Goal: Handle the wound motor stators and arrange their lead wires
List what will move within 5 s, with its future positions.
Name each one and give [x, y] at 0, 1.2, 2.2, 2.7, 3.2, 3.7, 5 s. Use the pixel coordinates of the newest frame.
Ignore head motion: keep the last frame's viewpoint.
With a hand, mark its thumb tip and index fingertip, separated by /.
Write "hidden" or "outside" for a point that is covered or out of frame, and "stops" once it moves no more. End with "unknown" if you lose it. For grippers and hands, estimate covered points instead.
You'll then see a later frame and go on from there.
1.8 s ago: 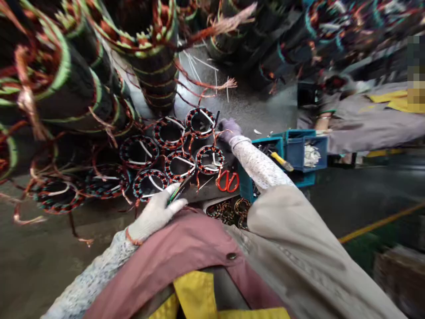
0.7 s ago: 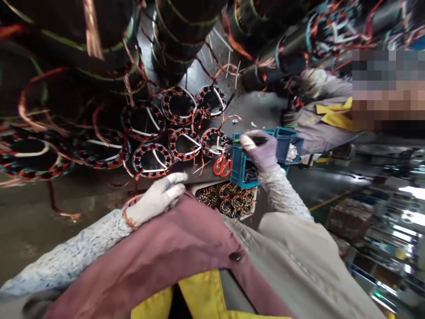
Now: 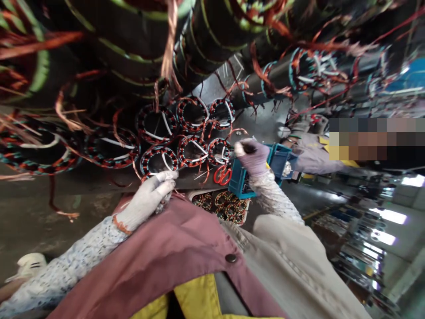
left hand: [181, 180]/[178, 176] [151, 193]/[158, 185] [117, 200]/[133, 188] [104, 197]/[122, 187] [100, 196]/[118, 187] [92, 199]/[112, 189] [52, 204]/[85, 192]
right hand: [232, 140]/[233, 143] [201, 109]/[206, 108] [178, 115]/[184, 116] [176, 119]/[182, 116] [177, 160]/[181, 161] [157, 149]/[165, 150] [90, 165]/[103, 159]

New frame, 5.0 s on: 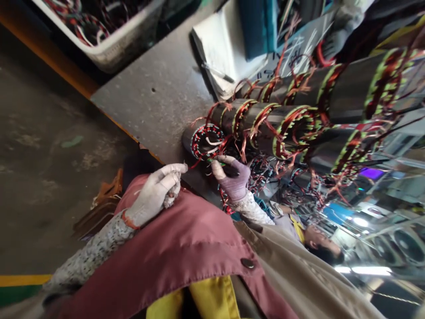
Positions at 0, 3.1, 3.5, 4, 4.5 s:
small wound motor stator: [205, 142] [202, 123] [167, 110] [161, 93] [159, 93]
small wound motor stator: hidden [214, 147] [172, 160] [176, 134] [171, 134]
small wound motor stator: hidden hidden [212, 173] [221, 165] [221, 165]
left hand: [184, 171]/[186, 169] [186, 137]/[194, 135] [152, 127]/[164, 120] [151, 120]/[158, 107] [146, 118]/[154, 108]
right hand: [213, 160]/[214, 159] [210, 151]/[219, 163] [181, 161]/[202, 162] [190, 142]/[201, 142] [228, 162]/[227, 156]

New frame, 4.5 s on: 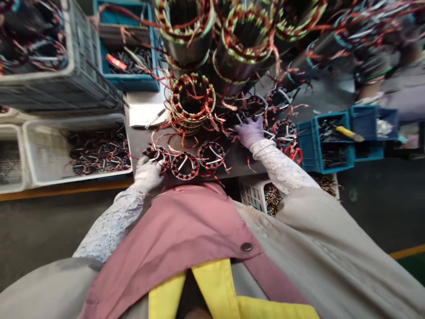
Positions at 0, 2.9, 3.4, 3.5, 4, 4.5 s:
small wound motor stator: [156, 159] [82, 197] [114, 155] [116, 157] hidden hidden
small wound motor stator: [243, 122] hidden [92, 135] [92, 135] hidden hidden
left hand: [164, 174]/[165, 165] [63, 201]/[74, 199] [123, 159]/[119, 159] [125, 157]/[124, 157] [109, 164]/[110, 165] [191, 172]/[204, 162]

